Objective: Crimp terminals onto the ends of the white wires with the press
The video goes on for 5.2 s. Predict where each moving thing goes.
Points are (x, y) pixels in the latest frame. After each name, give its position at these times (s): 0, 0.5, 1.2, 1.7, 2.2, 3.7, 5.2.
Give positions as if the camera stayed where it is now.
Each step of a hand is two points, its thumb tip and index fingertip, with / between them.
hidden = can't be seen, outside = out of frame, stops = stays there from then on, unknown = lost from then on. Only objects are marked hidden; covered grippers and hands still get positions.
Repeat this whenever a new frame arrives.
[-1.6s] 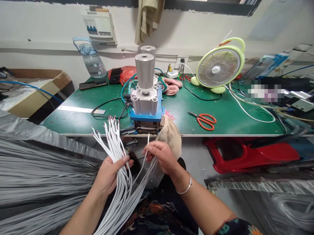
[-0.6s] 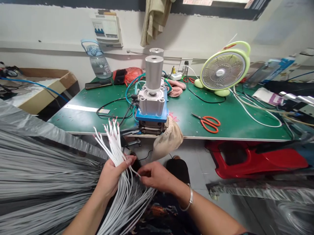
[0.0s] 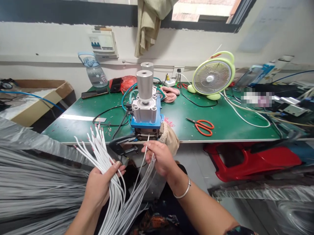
bundle of white wires: (118, 195) (121, 193) (123, 197) (121, 198) (124, 201) (119, 200) (122, 199)
left hand: (120, 162)/(115, 161) (125, 166)/(120, 164) (131, 167)/(130, 165) (125, 163)/(122, 162) (131, 167)/(129, 165) (119, 158)/(116, 157) (127, 161)/(124, 161)
right hand: (147, 142)/(144, 145) (146, 147)/(144, 155) (146, 145)/(145, 151) (148, 149)/(148, 157) (143, 149)/(142, 155) (147, 137)/(147, 144) (146, 149)/(146, 154)

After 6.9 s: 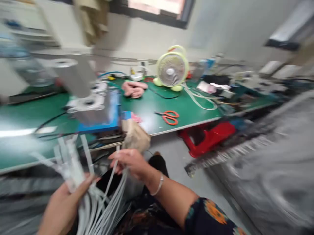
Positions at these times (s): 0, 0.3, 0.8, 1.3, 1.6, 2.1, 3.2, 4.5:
bundle of white wires: (91, 202) (72, 223) (69, 225) (77, 225) (70, 226) (80, 221) (75, 232) (79, 230)
left hand: (93, 178)/(91, 175) (78, 180)/(75, 178) (75, 175)/(72, 175) (86, 180)/(86, 180) (68, 178)/(66, 179) (84, 181)/(80, 181) (69, 183)/(63, 183) (85, 177)/(81, 177)
right hand: (111, 158)/(105, 161) (103, 152)/(98, 158) (98, 154)/(97, 161) (99, 152)/(98, 157) (105, 141)/(104, 150) (102, 155)/(101, 163) (107, 142)/(106, 152) (104, 145)/(100, 152)

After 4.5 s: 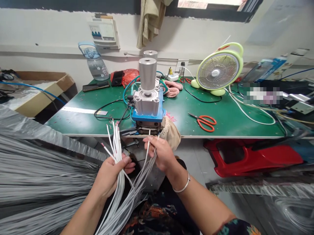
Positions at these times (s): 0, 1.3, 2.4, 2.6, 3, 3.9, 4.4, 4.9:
bundle of white wires: (125, 199) (125, 201) (119, 194) (123, 188) (125, 187) (129, 194) (126, 196) (127, 197)
left hand: (130, 158)/(126, 158) (126, 151)/(119, 149) (116, 138)/(115, 140) (112, 126)/(112, 128) (115, 127)/(116, 129) (135, 162)/(136, 165) (122, 155)/(124, 161) (130, 159)/(130, 164)
right hand: (148, 137)/(143, 142) (150, 131)/(147, 135) (141, 143)/(138, 148) (149, 133)/(147, 136) (150, 133)/(148, 139) (146, 141)/(142, 144) (151, 134)/(148, 136) (147, 148)/(147, 156)

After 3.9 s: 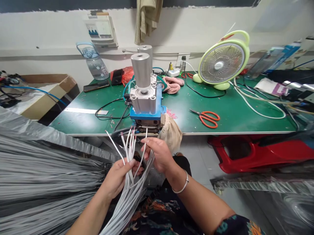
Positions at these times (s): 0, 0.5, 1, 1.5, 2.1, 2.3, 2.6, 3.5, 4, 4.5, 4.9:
bundle of white wires: (130, 192) (127, 193) (129, 195) (122, 194) (123, 192) (124, 190) (131, 192) (132, 186) stops
left hand: (136, 161)/(138, 163) (123, 153)/(125, 159) (131, 158)/(131, 162) (116, 144)/(117, 148) (111, 132)/(111, 139) (115, 136)/(116, 141) (131, 153)/(128, 160) (127, 151)/(123, 151) (136, 161)/(135, 162) (141, 164)/(141, 164) (137, 161)/(137, 161)
right hand: (146, 139)/(143, 143) (151, 132)/(148, 134) (147, 147)/(147, 155) (148, 136)/(145, 141) (149, 129)/(147, 130) (150, 131)/(147, 133) (149, 144)/(145, 148) (149, 129)/(145, 133) (146, 143)/(143, 146) (140, 149)/(136, 149) (139, 141)/(135, 144)

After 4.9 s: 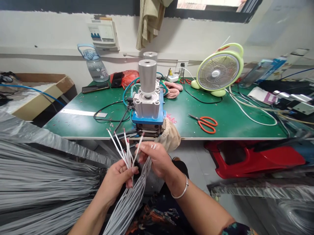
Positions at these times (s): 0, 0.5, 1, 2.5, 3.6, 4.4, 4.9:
left hand: (137, 167)/(136, 166) (138, 168)/(138, 169) (125, 157)/(123, 161) (125, 153)/(125, 156) (116, 145)/(113, 147) (136, 159)/(135, 162) (119, 145)/(117, 146)
right hand: (140, 146)/(135, 148) (140, 148)/(136, 153) (149, 133)/(147, 139) (149, 134)/(148, 141) (150, 134)/(149, 137) (142, 147)/(139, 153) (148, 133)/(145, 138)

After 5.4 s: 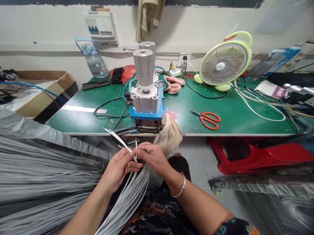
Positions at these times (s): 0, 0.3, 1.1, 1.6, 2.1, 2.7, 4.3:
left hand: (135, 152)/(135, 152) (115, 135)/(112, 137) (130, 155)/(125, 157) (133, 165)/(134, 167) (123, 155)/(125, 157) (141, 168)/(142, 167) unknown
right hand: (139, 148)/(137, 153) (148, 135)/(145, 139) (147, 147)/(145, 151) (147, 137)/(144, 143) (149, 133)/(147, 140) (145, 140)/(143, 146) unknown

